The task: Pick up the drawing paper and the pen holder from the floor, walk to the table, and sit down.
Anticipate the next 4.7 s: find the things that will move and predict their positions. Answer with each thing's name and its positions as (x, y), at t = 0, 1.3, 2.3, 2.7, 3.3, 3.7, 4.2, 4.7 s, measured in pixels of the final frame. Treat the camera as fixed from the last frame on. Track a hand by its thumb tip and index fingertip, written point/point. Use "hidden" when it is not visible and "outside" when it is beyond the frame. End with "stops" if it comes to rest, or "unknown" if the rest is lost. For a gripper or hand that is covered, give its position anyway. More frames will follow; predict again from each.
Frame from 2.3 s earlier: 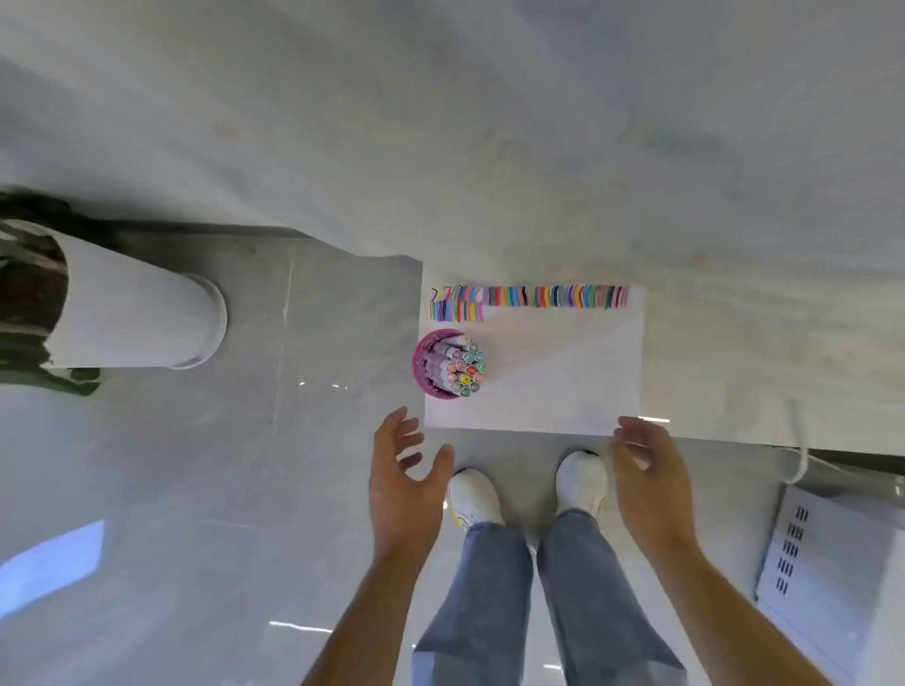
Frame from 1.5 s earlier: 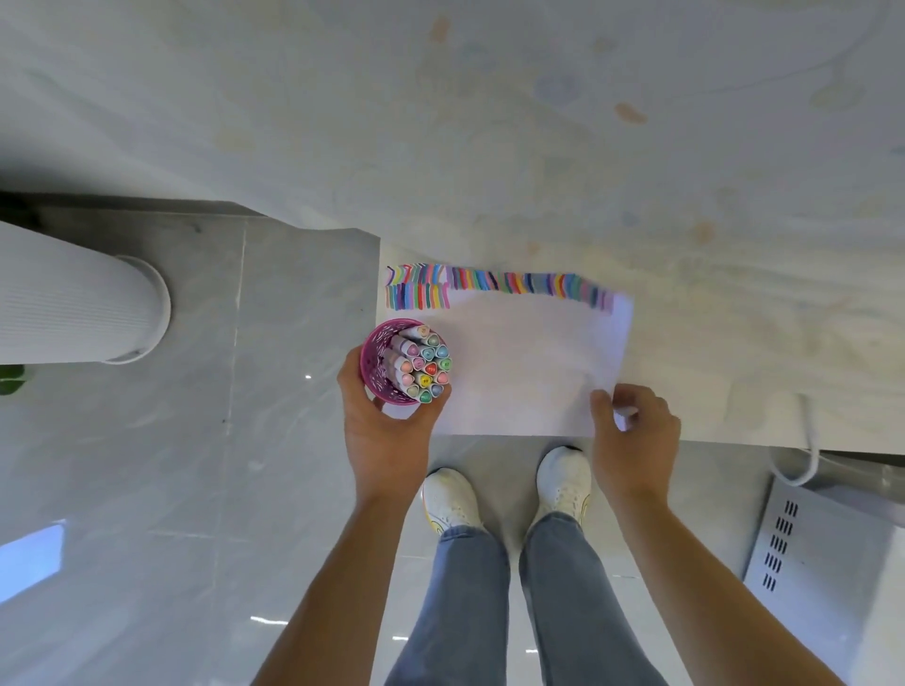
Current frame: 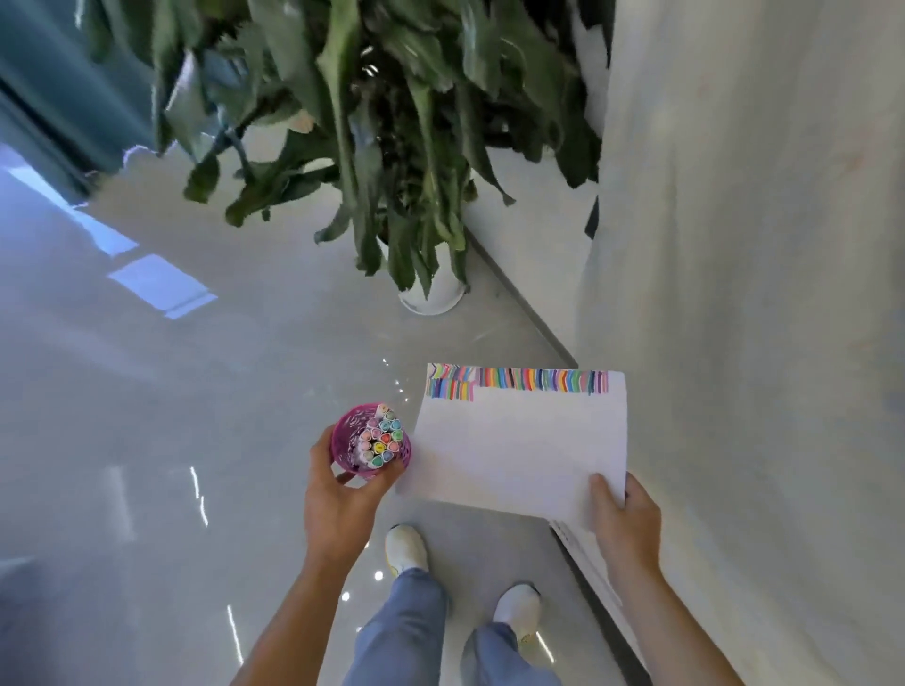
white drawing paper with colored stripes: (520, 440) (146, 343) outside outside outside outside outside outside
magenta pen holder: (369, 443) outside outside outside outside outside outside outside
bunch of white colored markers: (378, 438) outside outside outside outside outside outside outside
left hand: (401, 469)/(345, 427) outside outside outside outside outside outside outside
right hand: (593, 479)/(589, 473) (199, 317)/(203, 323) outside outside outside outside outside outside

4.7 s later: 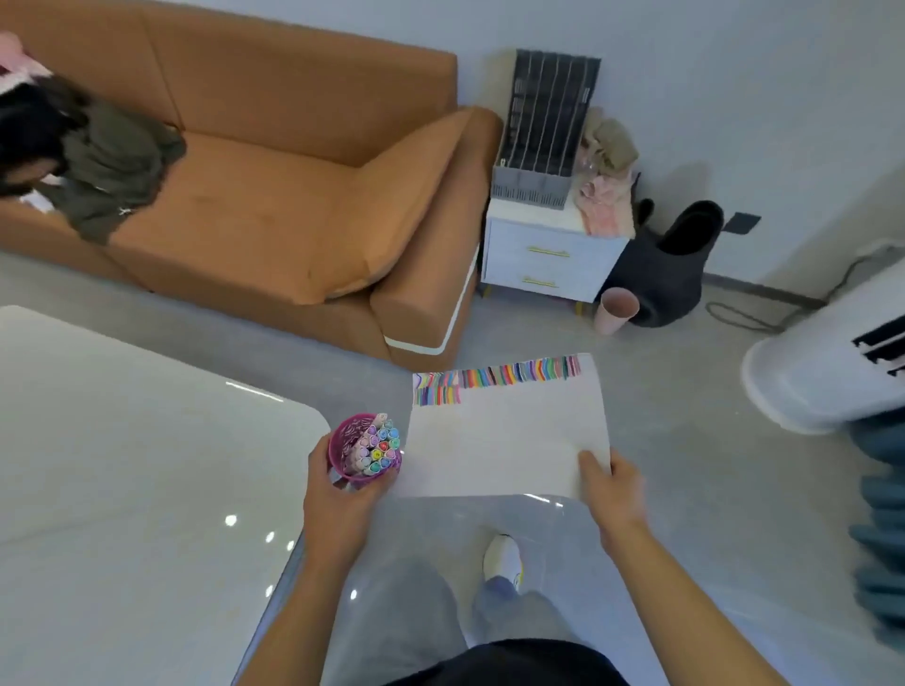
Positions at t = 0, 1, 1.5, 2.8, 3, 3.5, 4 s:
white drawing paper with colored stripes: (505, 429) (288, 242) (228, 210) (18, 329) (17, 340) (89, 380) (154, 407)
magenta pen holder: (363, 448) (175, 295) (138, 270) outside (9, 358) (111, 389) (173, 412)
bunch of white colored markers: (375, 446) (185, 290) (146, 264) outside (6, 356) (106, 388) (168, 411)
left hand: (398, 468)/(343, 430) (213, 297)/(152, 291) (175, 264)/(117, 272) (1, 340)/outside (19, 333)/outside (111, 369)/(109, 402) (169, 396)/(175, 424)
right hand: (584, 459)/(575, 463) (350, 227)/(344, 227) (279, 183)/(274, 185) (11, 278)/(21, 279) outside/(4, 289) (53, 350)/(58, 343) (124, 383)/(128, 380)

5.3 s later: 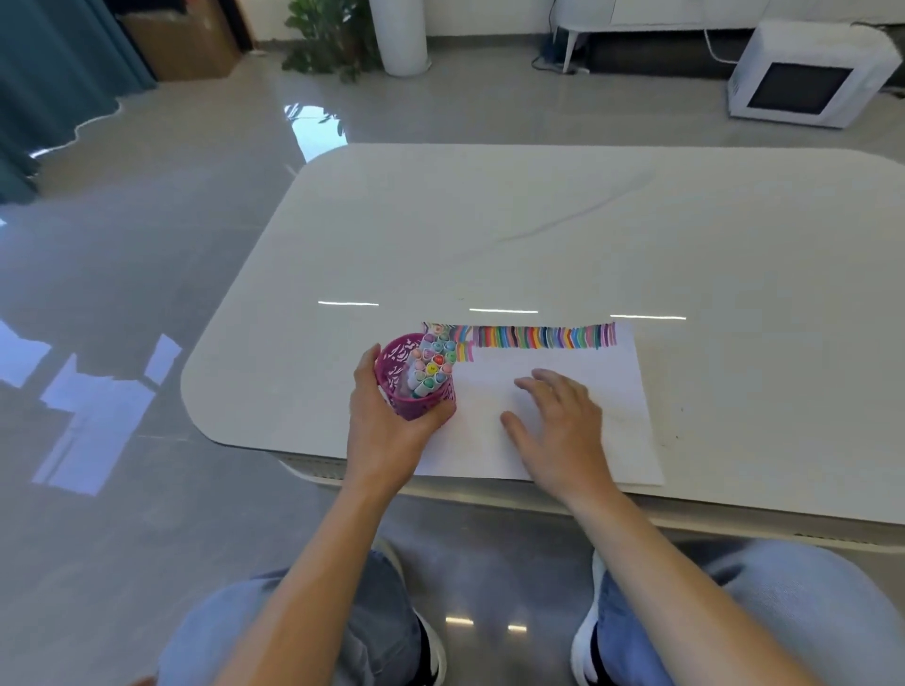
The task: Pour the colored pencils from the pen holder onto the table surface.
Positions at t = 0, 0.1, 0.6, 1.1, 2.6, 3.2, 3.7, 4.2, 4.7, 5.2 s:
white drawing paper with colored stripes: (534, 402) (537, 402) (570, 390) (598, 394) stops
magenta pen holder: (413, 376) (414, 375) (368, 365) (351, 364) (322, 339) (324, 349) stops
bunch of white colored markers: (430, 362) (431, 362) (373, 350) (352, 350) (340, 343) (396, 317) (435, 352) (441, 355) (437, 361) (451, 367)
left hand: (455, 404)/(384, 345) (458, 402)/(385, 344) (401, 385)/(339, 327) (376, 384)/(331, 325) (371, 363)/(332, 322) (371, 368)/(280, 301) (429, 379)/(415, 312) (441, 367)/(438, 332) (445, 375)/(437, 333) (455, 356)/(451, 325)
right hand: (506, 413)/(517, 382) (491, 414)/(505, 381) (526, 402)/(542, 372) (401, 378)/(435, 333) (312, 324)/(323, 318) (431, 260)/(421, 271) (447, 318)/(438, 327) (445, 316)/(448, 326) (510, 368)/(516, 353) (512, 376)/(519, 356)

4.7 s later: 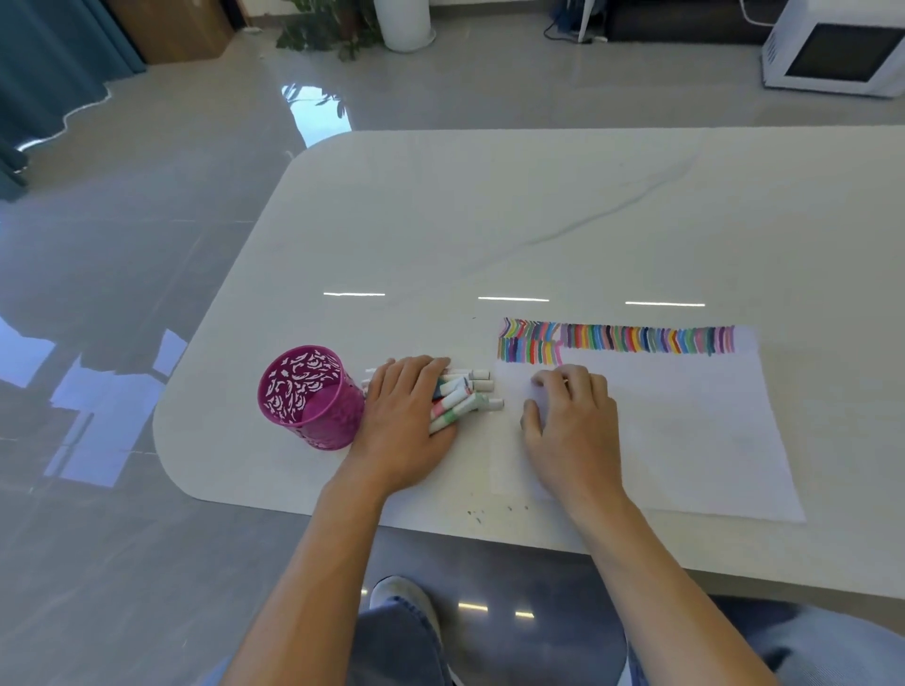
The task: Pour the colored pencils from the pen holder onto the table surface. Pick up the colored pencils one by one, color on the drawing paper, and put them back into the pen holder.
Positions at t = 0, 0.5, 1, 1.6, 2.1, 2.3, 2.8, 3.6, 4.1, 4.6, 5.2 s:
bunch of white colored markers: (445, 393) (463, 403) (438, 406) (435, 397) stops
white marker with light green band: hidden (476, 475) (476, 475) (476, 475) (476, 475) (476, 482) (533, 411) (609, 399) (604, 408) (603, 420) (635, 397)
left hand: (456, 415)/(446, 363) (468, 398)/(462, 354) (477, 409)/(459, 355) (475, 435)/(468, 395) (463, 495)/(469, 474) (468, 487)/(474, 471) (524, 422)/(540, 389) (602, 393)/(609, 402) (583, 394)/(591, 411) (575, 408)/(589, 415) (573, 400)/(584, 404)
right hand: (532, 405)/(539, 386) (535, 416)/(543, 390) (534, 423)/(544, 399) (545, 444)/(552, 410) (565, 485)/(567, 451) (558, 487)/(565, 447) (559, 439)/(562, 403) (622, 403)/(613, 400) (602, 410)/(627, 422) (595, 415)/(618, 431) (610, 390)/(641, 412)

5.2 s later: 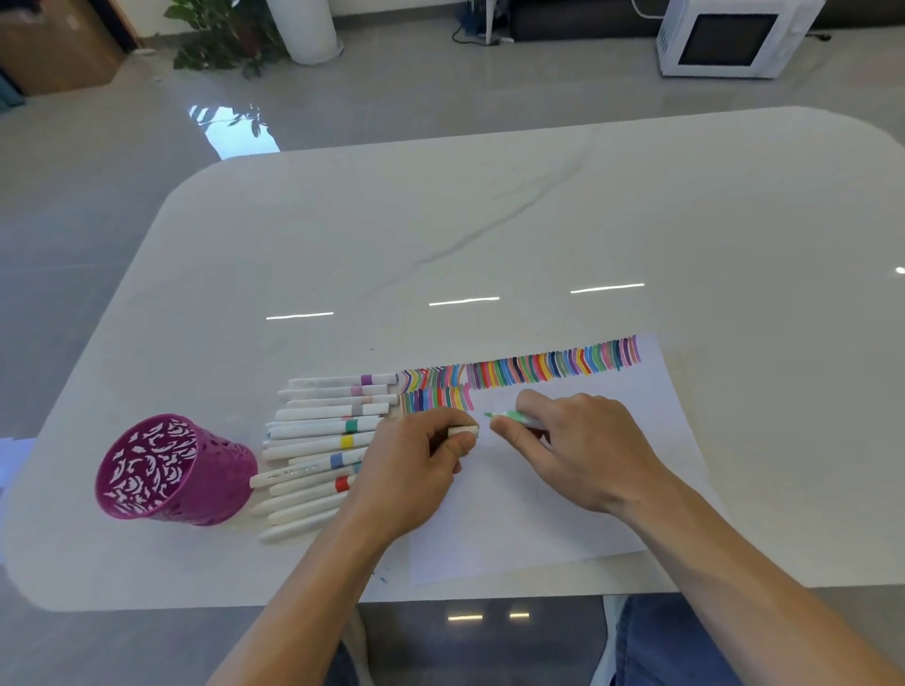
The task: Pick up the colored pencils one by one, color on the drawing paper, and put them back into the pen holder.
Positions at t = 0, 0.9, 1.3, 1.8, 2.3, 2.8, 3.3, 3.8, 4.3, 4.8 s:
white marker with light green band: (529, 420) (509, 418) (525, 407) (525, 415) (520, 414) (525, 416) (529, 415) (541, 387) (524, 379) (494, 377)
left hand: (469, 431)/(481, 434) (474, 462)/(474, 445) (475, 465)/(471, 452) (473, 466)/(471, 451) (473, 465)/(470, 450) (473, 465)/(468, 450) (470, 465)/(467, 450) (459, 442)/(460, 433) (422, 413)/(437, 419) (412, 407)/(428, 404)
right hand: (498, 419)/(536, 435) (506, 416)/(499, 394) (499, 399)/(501, 388) (491, 402)/(508, 408) (487, 404)/(508, 410) (490, 410)/(516, 414) (493, 413)/(516, 414) (499, 380)/(511, 375) (508, 369)/(501, 382) (477, 372)/(476, 383)

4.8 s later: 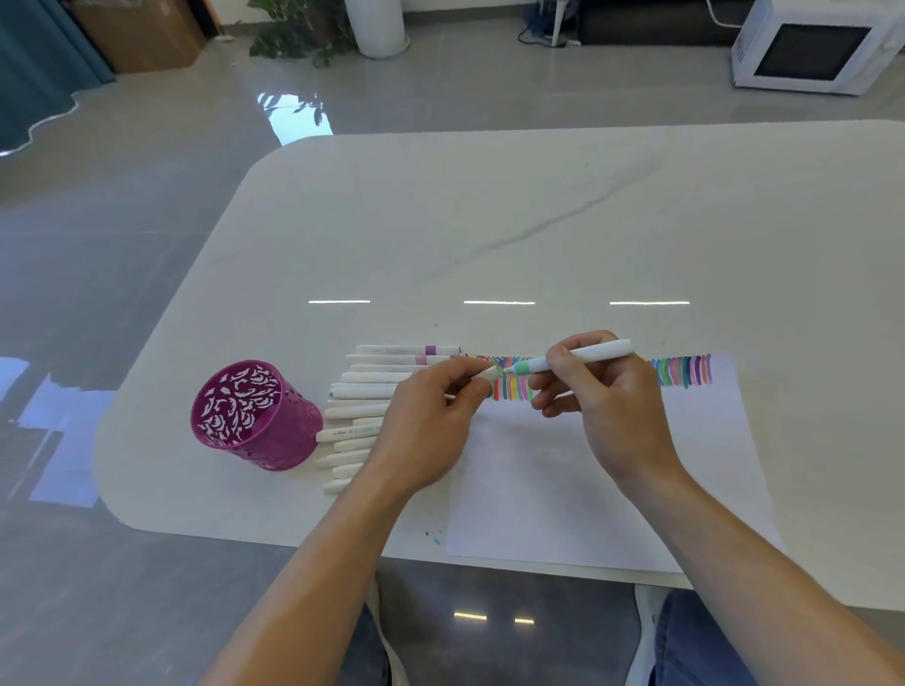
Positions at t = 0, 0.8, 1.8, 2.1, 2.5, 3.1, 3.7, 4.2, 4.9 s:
white marker with light green band: (568, 356) (581, 346) (549, 370) (533, 361) (395, 331) (260, 338) (282, 350) (278, 370) (271, 398)
left hand: (483, 379)/(497, 377) (486, 370)/(506, 368) (484, 387)/(497, 395) (473, 367)/(485, 368) (399, 334)/(402, 322) (254, 341)/(258, 317) (281, 360)/(284, 332) (346, 367)/(326, 320) (443, 477)/(445, 457)
right hand: (554, 348)/(550, 360) (568, 337)/(564, 349) (538, 366)/(529, 374) (529, 357)/(515, 368) (523, 386)/(520, 395) (496, 416)/(496, 418) (493, 416)/(493, 416) (498, 413)/(496, 413) (513, 411)/(516, 409)

